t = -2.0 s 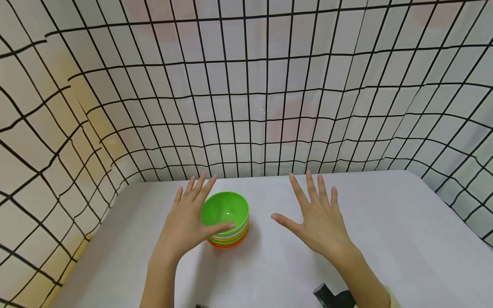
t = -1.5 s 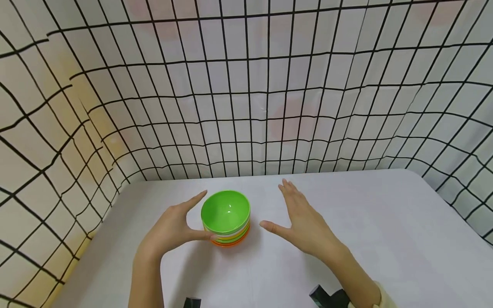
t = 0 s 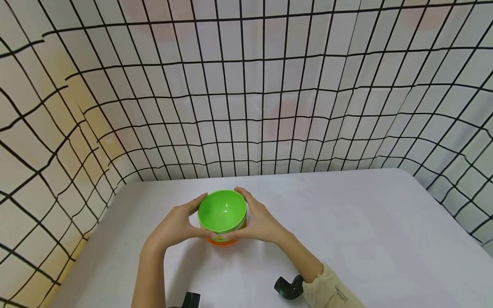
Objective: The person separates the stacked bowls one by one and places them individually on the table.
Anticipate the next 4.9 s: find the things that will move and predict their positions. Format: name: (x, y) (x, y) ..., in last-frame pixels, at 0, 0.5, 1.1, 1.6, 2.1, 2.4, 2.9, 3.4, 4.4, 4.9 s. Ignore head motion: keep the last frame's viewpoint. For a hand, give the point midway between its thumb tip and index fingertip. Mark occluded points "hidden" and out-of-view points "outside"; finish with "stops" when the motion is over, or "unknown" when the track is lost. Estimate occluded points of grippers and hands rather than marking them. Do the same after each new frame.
green plastic bowl: (223, 211) (223, 212) (222, 211) (223, 211) (222, 210) (223, 209) (223, 209) (225, 202) (264, 177) (269, 176)
right hand: (234, 210) (231, 211) (231, 210) (231, 209) (231, 210) (231, 209) (231, 209) (235, 203) (274, 179) (279, 179)

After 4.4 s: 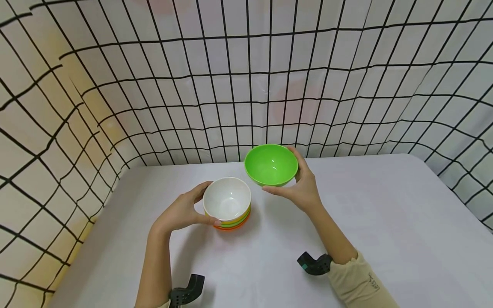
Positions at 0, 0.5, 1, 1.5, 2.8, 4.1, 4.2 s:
green plastic bowl: (271, 165) (276, 165) (281, 168) (281, 173) hidden (282, 182) (282, 182)
right hand: (279, 167) (285, 166) (289, 169) (289, 175) unknown

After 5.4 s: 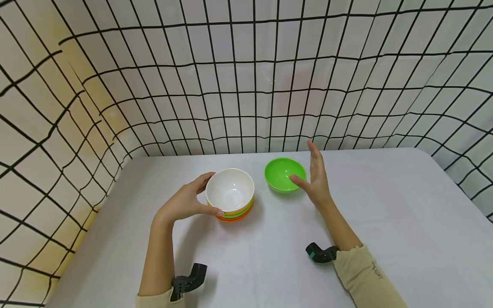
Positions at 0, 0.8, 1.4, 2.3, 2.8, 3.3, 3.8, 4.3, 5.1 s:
right hand: (303, 158) (278, 166) (255, 174) (242, 188) stops

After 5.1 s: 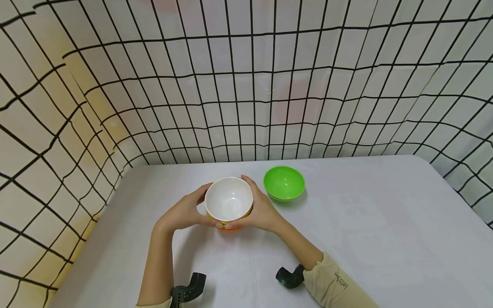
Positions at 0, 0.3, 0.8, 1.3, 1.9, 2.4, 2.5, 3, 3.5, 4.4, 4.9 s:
white plastic bowl: (229, 199) (229, 199) (229, 199) (229, 199) (229, 199) (230, 196) (230, 195) (233, 192) (233, 192) (257, 177) (260, 175)
right hand: (238, 198) (238, 199) (238, 199) (238, 199) (236, 199) (237, 197) (238, 196) (241, 193) (241, 193) (265, 178) (268, 176)

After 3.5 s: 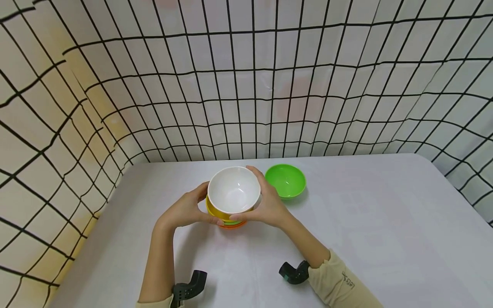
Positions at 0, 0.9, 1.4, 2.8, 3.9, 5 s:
white plastic bowl: (234, 190) (258, 175) (262, 173) (304, 157) (340, 153) (331, 174)
right hand: (242, 191) (266, 176) (269, 174) (311, 159) (345, 154) (338, 174)

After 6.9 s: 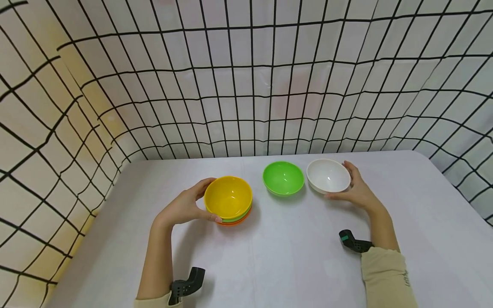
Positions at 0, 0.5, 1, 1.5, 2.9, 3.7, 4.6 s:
right hand: (340, 177) (348, 164) (353, 158) (342, 157) (313, 163) (265, 180) (241, 187)

